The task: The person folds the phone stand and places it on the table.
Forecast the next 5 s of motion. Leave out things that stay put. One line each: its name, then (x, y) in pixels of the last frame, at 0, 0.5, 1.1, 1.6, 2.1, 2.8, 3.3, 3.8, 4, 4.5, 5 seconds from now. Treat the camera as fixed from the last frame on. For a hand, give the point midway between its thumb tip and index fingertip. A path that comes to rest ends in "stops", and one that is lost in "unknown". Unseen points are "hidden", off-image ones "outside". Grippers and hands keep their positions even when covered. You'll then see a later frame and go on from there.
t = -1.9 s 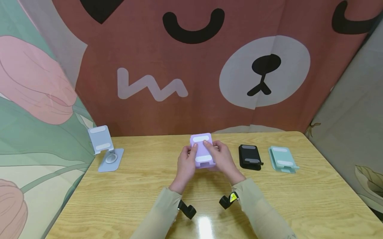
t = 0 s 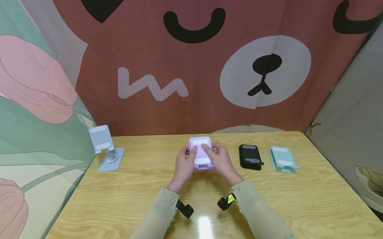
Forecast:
purple phone stand: (201, 153) (197, 151) (196, 155) (193, 157) (192, 160) (189, 161) stops
light blue phone stand: (106, 147) (106, 147) (106, 147) (106, 147) (106, 147) (106, 147) (107, 147) (107, 147) (107, 147) (108, 146) (115, 146)
left hand: (196, 149) (193, 147) (177, 139) (150, 134) (101, 127) (84, 126) (89, 132) (96, 133) (96, 133) (101, 132) (109, 130)
right hand: (206, 147) (204, 146) (201, 151) (199, 152) (197, 154) (194, 155) (192, 151) (193, 152) (194, 153) stops

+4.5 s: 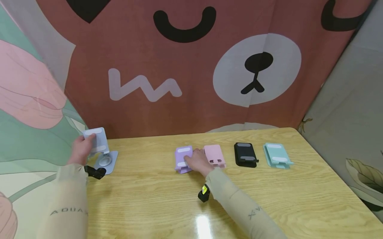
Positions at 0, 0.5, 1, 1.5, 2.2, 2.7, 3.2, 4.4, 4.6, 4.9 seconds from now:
purple phone stand: (183, 159) (183, 159) (183, 159) (182, 159) (180, 166) stops
light blue phone stand: (101, 150) (108, 149) (120, 145) (138, 139) (158, 136) (167, 138) (174, 142) (187, 148) stops
left hand: (92, 135) (101, 133) (112, 128) (131, 120) (150, 117) (160, 117) (166, 121) (181, 129) (183, 130) (186, 129)
right hand: (191, 155) (190, 155) (190, 155) (190, 151) (185, 143) (182, 144) (188, 144) (195, 146) stops

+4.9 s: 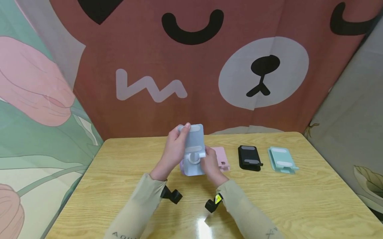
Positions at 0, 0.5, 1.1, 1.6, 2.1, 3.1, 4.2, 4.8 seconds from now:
left hand: (191, 131) (190, 130) (192, 132) (193, 135) (191, 134) (194, 139) stops
right hand: (200, 148) (200, 145) (202, 139) (205, 140) (204, 139) (206, 135) (202, 138) (203, 140)

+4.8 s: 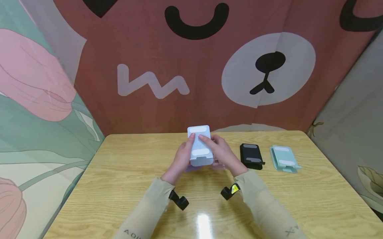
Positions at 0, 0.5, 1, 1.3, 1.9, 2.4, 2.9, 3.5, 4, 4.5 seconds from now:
light blue phone stand: (200, 145) (201, 146) (201, 148) (201, 148) (200, 149) (199, 151) (197, 150) (181, 145) (163, 148) (158, 158)
left hand: (196, 139) (196, 141) (196, 142) (196, 142) (195, 143) (194, 144) (193, 144) (176, 139) (159, 142) (154, 152)

